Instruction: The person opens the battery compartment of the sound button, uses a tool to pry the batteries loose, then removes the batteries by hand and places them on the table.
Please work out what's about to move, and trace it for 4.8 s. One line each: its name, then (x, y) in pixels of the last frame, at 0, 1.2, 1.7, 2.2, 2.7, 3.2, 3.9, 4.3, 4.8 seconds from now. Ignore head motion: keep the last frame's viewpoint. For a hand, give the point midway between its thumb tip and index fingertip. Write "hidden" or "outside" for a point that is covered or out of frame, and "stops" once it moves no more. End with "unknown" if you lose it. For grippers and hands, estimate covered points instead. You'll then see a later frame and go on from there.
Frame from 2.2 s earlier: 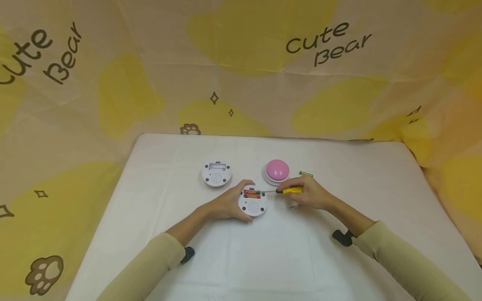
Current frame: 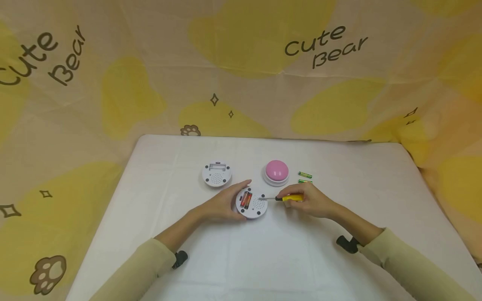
red battery: (244, 199) (250, 209) (251, 205) stops

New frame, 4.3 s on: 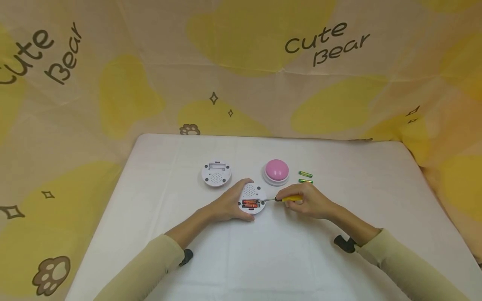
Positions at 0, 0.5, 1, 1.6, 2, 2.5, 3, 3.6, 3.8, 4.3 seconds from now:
yellow-handled screwdriver: (285, 198) (285, 198) (285, 196) (287, 197) (304, 188) (336, 173) (345, 176) (342, 179) stops
right hand: (279, 202) (279, 202) (280, 200) (283, 201) (299, 190) (330, 174) (343, 179) (340, 182) (339, 182) (320, 173)

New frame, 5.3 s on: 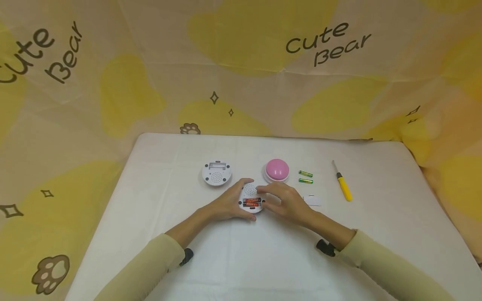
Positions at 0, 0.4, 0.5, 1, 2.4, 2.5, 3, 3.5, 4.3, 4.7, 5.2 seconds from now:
red battery: (252, 200) (252, 200) (253, 200) (256, 199) (322, 177) stops
right hand: (256, 199) (251, 199) (251, 199) (256, 198) (323, 175) (322, 175) (318, 168) (274, 187) (246, 205) stops

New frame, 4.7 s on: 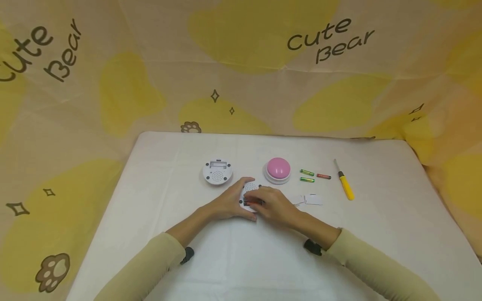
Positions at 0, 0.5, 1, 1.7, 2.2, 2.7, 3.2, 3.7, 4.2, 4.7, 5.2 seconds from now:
white round sound button: (253, 196) (253, 196) (253, 196) (257, 189) (257, 175) (258, 171) (253, 171) (251, 171) stops
red battery: (252, 202) (252, 202) (272, 189) (322, 179) (321, 183) stops
left hand: (253, 198) (253, 198) (253, 198) (256, 189) (257, 174) (258, 170) (253, 170) (251, 169) (273, 168) (281, 168) (280, 168)
right hand: (244, 203) (244, 203) (267, 190) (316, 180) (317, 182) (317, 181) (317, 181) (311, 178) (302, 173) (297, 172) (298, 173)

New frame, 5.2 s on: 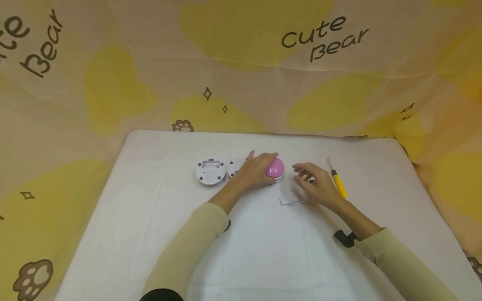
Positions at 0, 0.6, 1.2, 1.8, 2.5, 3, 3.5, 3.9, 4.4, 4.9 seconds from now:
pink-topped sound button: (273, 169) (276, 160) (281, 171) (267, 195) (264, 198) (263, 202) (262, 205) (259, 204) stops
left hand: (274, 167) (276, 157) (277, 165) (271, 197) (268, 199) (264, 202) (263, 205) (259, 206) stops
right hand: (292, 173) (292, 171) (288, 175) (273, 198) (272, 195) (268, 196) (263, 200) (259, 199) stops

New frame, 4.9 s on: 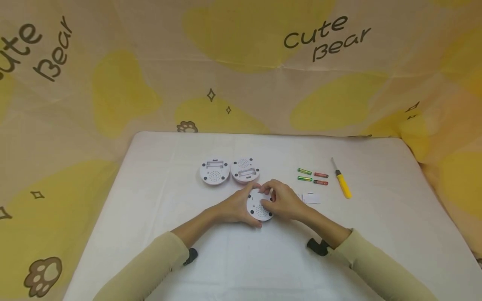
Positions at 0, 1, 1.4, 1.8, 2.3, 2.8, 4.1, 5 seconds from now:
white battery cover: (261, 196) (261, 196) (261, 196) (260, 196) (295, 191) (321, 196) (329, 199) (331, 199)
right hand: (259, 199) (259, 199) (260, 198) (263, 195) (298, 191) (324, 194) (331, 197) (337, 175)

